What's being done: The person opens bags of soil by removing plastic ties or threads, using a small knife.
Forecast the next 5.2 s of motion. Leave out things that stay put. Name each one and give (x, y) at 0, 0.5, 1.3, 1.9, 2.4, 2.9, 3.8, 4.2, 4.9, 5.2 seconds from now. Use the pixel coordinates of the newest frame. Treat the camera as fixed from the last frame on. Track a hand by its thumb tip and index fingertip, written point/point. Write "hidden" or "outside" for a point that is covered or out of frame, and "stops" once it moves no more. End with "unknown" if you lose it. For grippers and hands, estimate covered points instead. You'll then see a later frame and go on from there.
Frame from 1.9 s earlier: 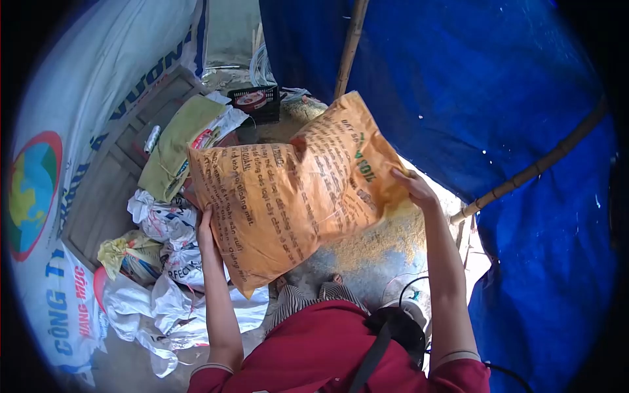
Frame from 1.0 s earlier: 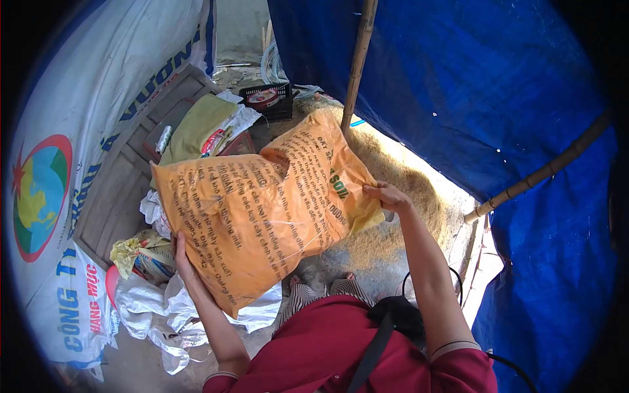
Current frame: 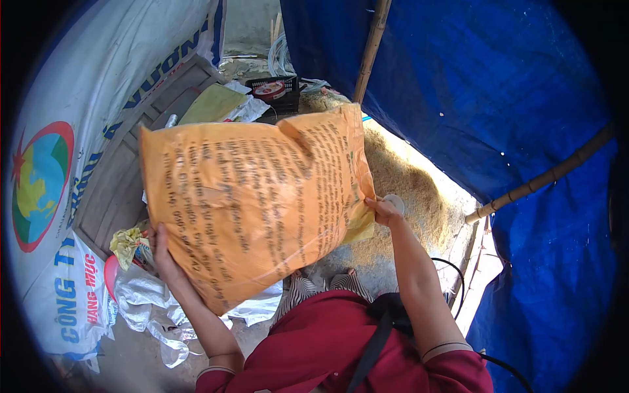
orange soil sack with yellow top edge: (255, 201) (296, 202) (327, 204) (349, 212) (361, 226) (354, 246) (353, 245) (346, 224) stops
left hand: (159, 225)/(161, 212) (197, 224)/(203, 220) (328, 207)/(324, 200) (372, 254)/(361, 219) (355, 217)/(357, 210) (361, 240)/(365, 230) (343, 233)/(349, 221) (326, 224)/(320, 210) (362, 204)/(348, 197) (341, 179)/(362, 184)
right hand: (364, 198)/(360, 195) (374, 186)/(369, 186) (340, 203)/(341, 200) (379, 208)/(374, 209) (404, 203)/(393, 207) (404, 245)/(401, 234) (397, 234)/(390, 232) (386, 231)/(383, 227) (393, 172)/(375, 167) (341, 209)/(347, 185)

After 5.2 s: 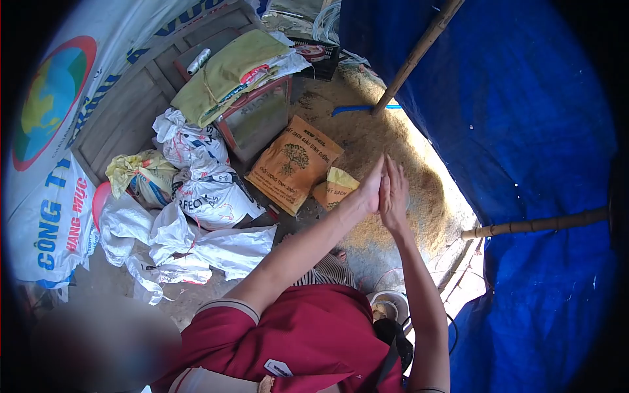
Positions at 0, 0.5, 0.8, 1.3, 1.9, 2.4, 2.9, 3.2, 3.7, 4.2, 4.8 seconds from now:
left hand: (381, 153)/(396, 164) (376, 182)/(381, 179) (378, 204)/(382, 198) (399, 243)/(401, 234) (397, 206)/(406, 197) (382, 197)/(390, 193) (324, 154)/(328, 152) (319, 179)/(321, 177) (314, 206)/(313, 205) (310, 204)/(309, 204) (276, 214)/(279, 210)
right hand: (375, 181)/(384, 160) (362, 261)/(357, 257) outside/(382, 387) outside outside outside (301, 198)/(293, 200) (357, 227)/(352, 226) (354, 225)/(350, 225) (333, 210)/(330, 209) (317, 212)/(315, 212)

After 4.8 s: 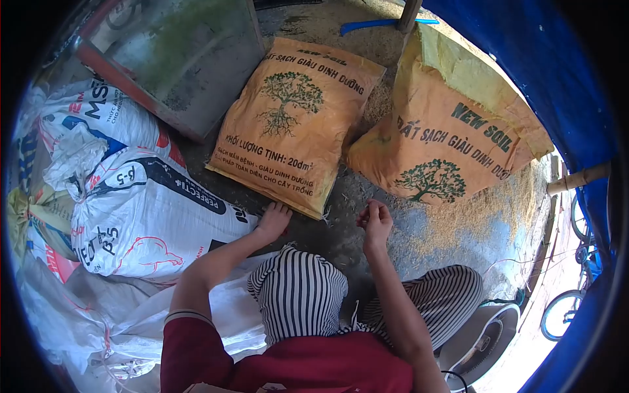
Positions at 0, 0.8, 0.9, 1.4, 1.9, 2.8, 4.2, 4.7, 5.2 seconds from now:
orange soil sack with yellow top edge: (452, 133) (452, 133) (452, 133) (454, 133) (452, 133) (443, 134) (452, 149) (454, 162) (461, 164)
small wooden-handled awl knife: (272, 209) (547, 194) (542, 180) (495, 183) (488, 168) (493, 170) (496, 149) (498, 162) (489, 174)
left hand: (282, 223)/(285, 214) (539, 217)/(559, 190) (550, 142)/(568, 112) (471, 100)/(473, 71) (494, 100)/(485, 79) (487, 105)/(481, 87) (498, 112)/(504, 108) (526, 131)/(521, 104) (530, 141)/(507, 132)
right hand: (374, 201)/(368, 202) (543, 146)/(518, 143) (551, 156)/(531, 145) (507, 163)/(488, 151) (505, 147)/(479, 138) (503, 151)/(482, 141) (491, 140)/(475, 146) (492, 149)/(476, 153) (477, 175)/(468, 164)

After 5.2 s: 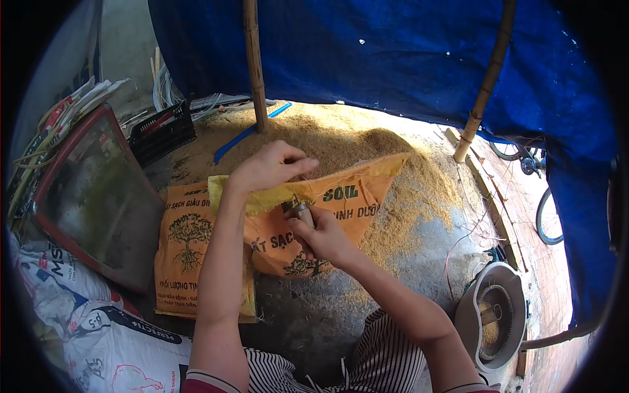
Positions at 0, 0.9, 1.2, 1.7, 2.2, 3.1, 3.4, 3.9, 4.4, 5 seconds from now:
orange soil sack with yellow top edge: (314, 216) (302, 215) (322, 217) (330, 219) (332, 218) (307, 221) (311, 216) (311, 208) stops
small wooden-handled awl knife: (304, 213) (297, 212) (305, 227) (306, 233) (313, 249) (292, 219) (293, 209) (291, 199) (289, 193) (289, 191)
thin white thread: hidden (303, 214) (314, 225) (313, 231) (306, 226) (292, 215) (294, 203) (283, 198) (293, 183) (292, 179)
left hand: (315, 165)/(302, 173) (260, 141)/(264, 137) (316, 164)/(325, 177) (316, 196)/(327, 191) (306, 227)/(309, 219) (283, 202)/(290, 198) (274, 183)/(274, 182) (292, 192)/(268, 167) (280, 191)/(261, 182) (281, 189)/(277, 183)
right hand: (291, 221)/(288, 218) (284, 219)/(284, 221) (292, 235)/(291, 231) (293, 238)/(291, 231) (303, 246)/(297, 234) (286, 227)/(289, 219) (281, 213)/(286, 212) (275, 199)/(280, 198) (278, 200)/(282, 194) (278, 196)/(280, 188)

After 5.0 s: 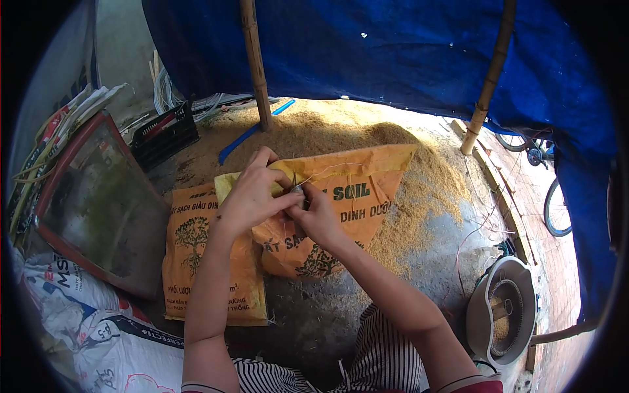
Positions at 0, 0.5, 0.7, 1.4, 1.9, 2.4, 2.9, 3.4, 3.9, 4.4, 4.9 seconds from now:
thin white thread: (303, 183) (295, 181) (293, 178) (287, 174) (292, 172) (295, 163) (294, 162) (294, 162) (290, 164) (290, 164) (297, 170)
left hand: (290, 192)/(286, 186) (283, 189)/(277, 185) (276, 185)/(269, 181) (263, 175)/(256, 171) (272, 161)/(270, 161) (276, 153)/(273, 151) (278, 154)/(276, 154) (278, 154)/(276, 154) (272, 161)/(268, 158) (270, 159)/(267, 155) (285, 163)/(282, 157)
right hand: (288, 199)/(289, 190) (288, 198)/(288, 192) (289, 195)/(289, 195) (290, 194)/(288, 191) (293, 204)/(297, 195) (297, 207)/(298, 197) (302, 199)/(304, 197) (307, 201)/(297, 203) (304, 203)/(294, 203) (305, 204)/(299, 204) (306, 204)/(301, 203)

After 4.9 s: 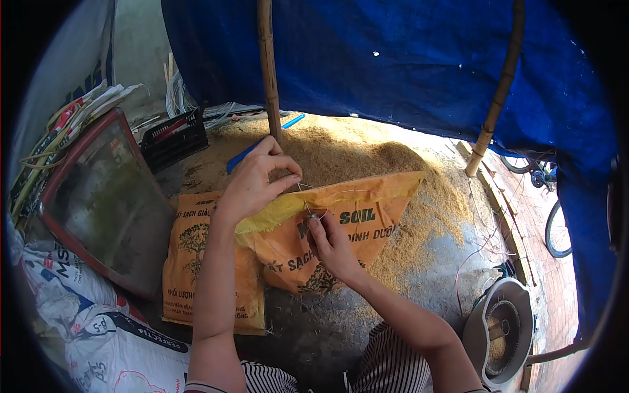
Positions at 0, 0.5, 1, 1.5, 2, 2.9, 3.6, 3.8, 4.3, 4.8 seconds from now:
small wooden-handled awl knife: (313, 219) (320, 219) (321, 218) (320, 219) (313, 222) (315, 218) (310, 216) (310, 217) (317, 222) (327, 222)
thin white thread: (307, 187) (301, 184) (302, 185) (300, 186) (297, 185) (305, 187) (319, 206) (318, 201) (310, 197) (308, 194)
left hand: (296, 180)/(293, 173) (295, 172)/(291, 166) (297, 174)/(294, 167) (286, 177)/(283, 174) (278, 189)/(272, 185) (296, 175)/(277, 164) (299, 199)/(292, 193) (295, 193)/(289, 188) (292, 186)/(288, 176) (290, 183)/(282, 172)
right hand: (313, 220)/(308, 219) (317, 222)/(314, 215) (320, 222)/(321, 214) (318, 222)/(318, 214) (315, 214)/(307, 228) (320, 209)/(306, 212) (310, 215)/(302, 205) (314, 214)/(304, 203) (313, 220)/(308, 203) (317, 225)/(315, 206)

